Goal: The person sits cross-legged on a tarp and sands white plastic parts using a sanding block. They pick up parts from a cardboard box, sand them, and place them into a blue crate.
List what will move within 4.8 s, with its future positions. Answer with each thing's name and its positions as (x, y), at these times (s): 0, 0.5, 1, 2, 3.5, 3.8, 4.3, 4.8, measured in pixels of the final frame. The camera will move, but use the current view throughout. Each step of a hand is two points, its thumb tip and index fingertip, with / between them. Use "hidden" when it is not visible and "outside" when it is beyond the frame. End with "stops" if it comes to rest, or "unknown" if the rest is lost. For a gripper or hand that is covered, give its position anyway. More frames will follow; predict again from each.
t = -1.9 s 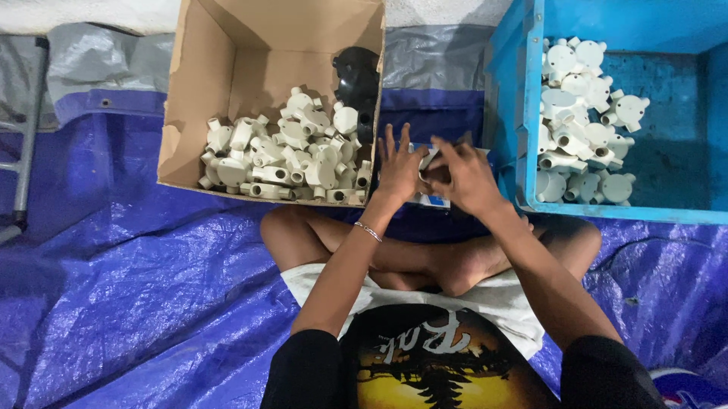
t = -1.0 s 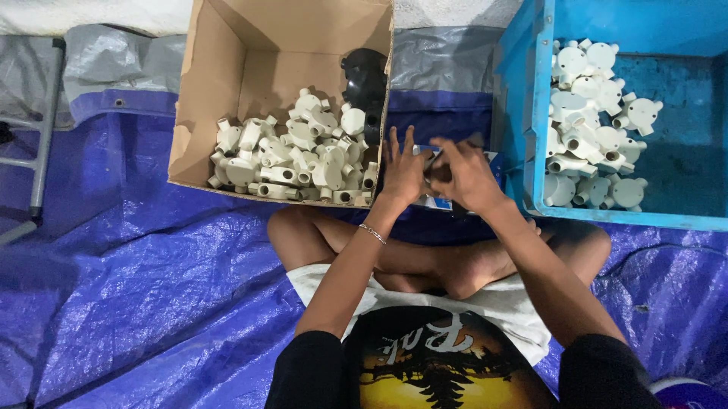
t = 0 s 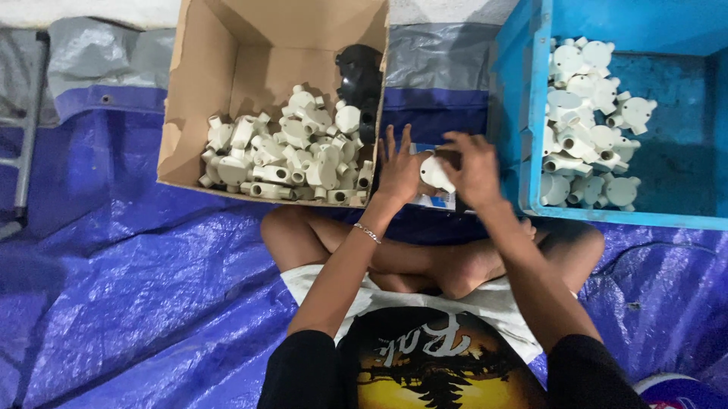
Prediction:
dark brown sanding sheet: (457, 166) (442, 173) (454, 162) (454, 167) (462, 156) (459, 160) (457, 161) (452, 166)
left hand: (435, 192)/(432, 156) (430, 189)/(431, 152) (438, 189)/(421, 149) (431, 180)/(431, 137) (436, 187)/(433, 148) stops
right hand: (443, 161)/(444, 137) (433, 184)/(428, 150) (444, 160)/(449, 136) (439, 171)/(444, 144) (440, 166)/(445, 152) (440, 167)/(447, 155) (434, 170)/(437, 159) (430, 185)/(435, 173)

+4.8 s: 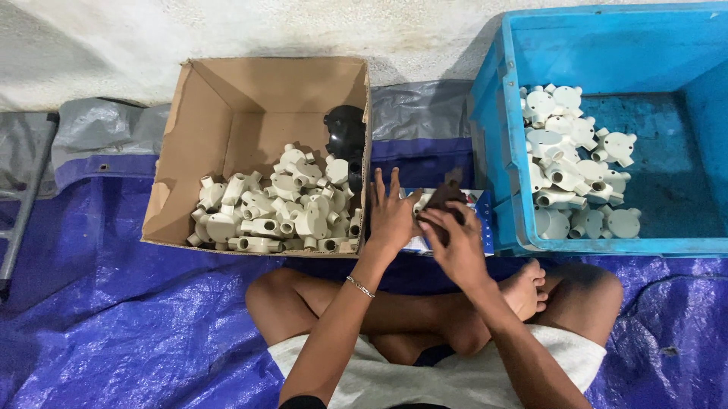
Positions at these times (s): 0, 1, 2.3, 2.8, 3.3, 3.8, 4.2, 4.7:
left hand: (425, 226)/(421, 192) (432, 234)/(421, 198) (436, 233)/(421, 193) (428, 230)/(420, 198) (439, 233)/(422, 193) (438, 236)/(427, 195) (441, 235)/(431, 192) (434, 233)/(424, 197)
right hand: (423, 226)/(427, 213) (431, 209)/(435, 196) (435, 204)/(438, 193) (422, 229)/(423, 216) (432, 208)/(432, 198) (436, 211)/(437, 200) (438, 210)/(444, 194) (433, 207)/(439, 192)

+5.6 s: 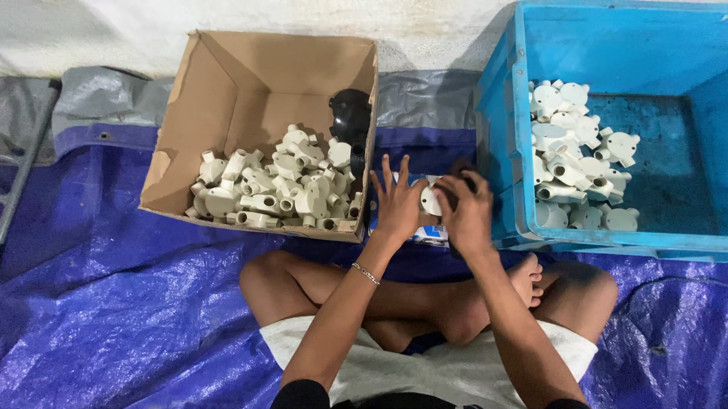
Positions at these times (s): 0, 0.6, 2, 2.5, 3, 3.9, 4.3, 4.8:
dark brown sanding sheet: (457, 189) (470, 213) (465, 201) (464, 197) (459, 199) (445, 197) (438, 198) (450, 198)
right hand: (439, 193)/(441, 182) (465, 196)/(470, 185) (446, 196)/(450, 185) (445, 199)/(448, 185) (442, 213)/(436, 203) (417, 216)/(415, 189) (422, 218)/(423, 180) (429, 226)/(427, 188)

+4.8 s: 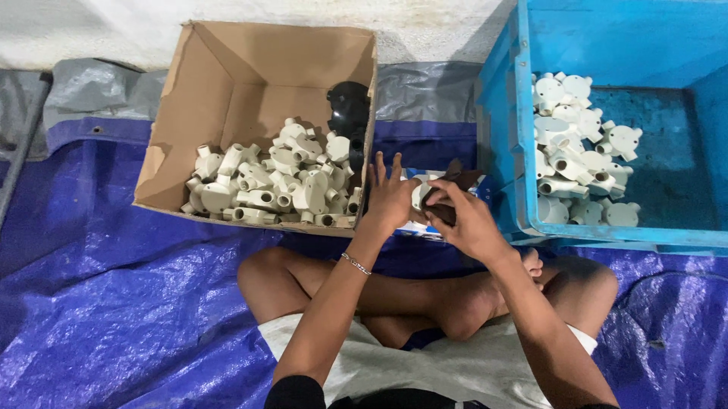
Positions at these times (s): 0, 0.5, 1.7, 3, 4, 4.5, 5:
dark brown sanding sheet: (449, 193) (460, 193) (461, 192) (454, 188) (450, 181) (445, 180) (464, 187)
left hand: (423, 213)/(420, 187) (434, 225)/(425, 179) (433, 224)/(424, 177) (430, 220)/(422, 179) (420, 205)/(425, 181) (412, 203)/(420, 182) (424, 227)/(422, 178)
right hand: (428, 221)/(426, 183) (440, 201)/(436, 175) (445, 194)/(445, 183) (440, 194)/(438, 167) (440, 197)/(432, 183) (434, 207)/(423, 196) (460, 190)/(453, 180)

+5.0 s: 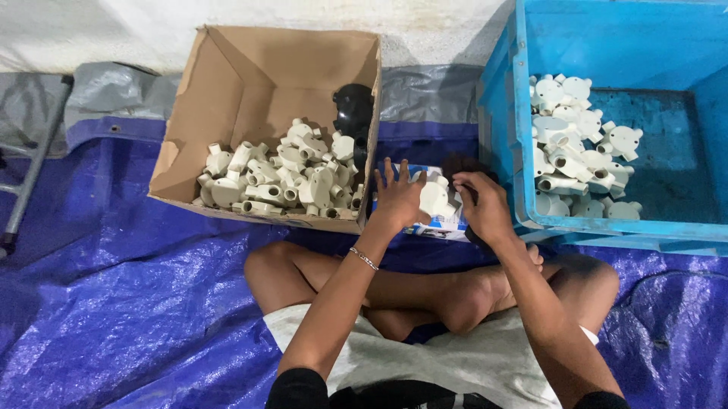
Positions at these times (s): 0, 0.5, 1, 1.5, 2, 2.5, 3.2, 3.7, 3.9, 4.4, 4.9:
white plastic junction box: (435, 198) (432, 202) (424, 194) (421, 188) (470, 155) (577, 109) (564, 115) (546, 143) (545, 144) (559, 133) (564, 115)
left hand: (427, 223)/(424, 175) (415, 214)/(424, 178) (410, 214)/(408, 169) (413, 206)/(398, 165) (454, 179)/(460, 130) (557, 133)/(557, 90) (540, 113)/(536, 105) (527, 128)/(524, 135) (523, 139)/(521, 142) (548, 114)/(547, 118) (545, 106)/(549, 99)
right hand: (461, 185)/(454, 175) (447, 192)/(443, 170) (453, 167)/(462, 160) (429, 216)/(430, 166) (476, 187)/(486, 135) (581, 140)/(601, 86) (547, 130)/(563, 87) (528, 168)/(546, 122) (532, 165)/(548, 126) (543, 138)/(552, 127) (547, 125)/(553, 109)

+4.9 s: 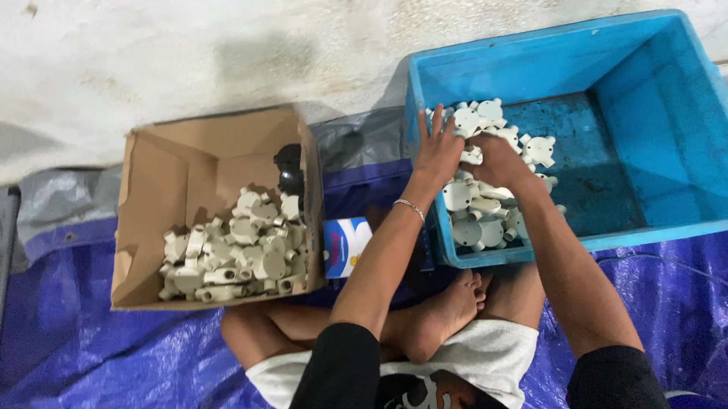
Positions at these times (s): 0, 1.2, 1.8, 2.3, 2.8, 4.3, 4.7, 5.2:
white plastic junction box: hidden (256, 200) (257, 199) (262, 201) (253, 204) (368, 240) stops
left hand: (452, 150)/(454, 144) (250, 211)/(249, 209) (243, 197)/(246, 203) (254, 212)/(251, 200) (263, 214)/(245, 198) (382, 256)/(357, 232) (377, 259)/(357, 232) (376, 257)/(359, 231)
right hand: (460, 164)/(463, 147) (276, 208)/(277, 199) (260, 203)/(266, 198) (260, 215)/(257, 189) (272, 209)/(261, 185) (375, 255)/(371, 250) (377, 250)/(374, 244) (378, 257)/(374, 251)

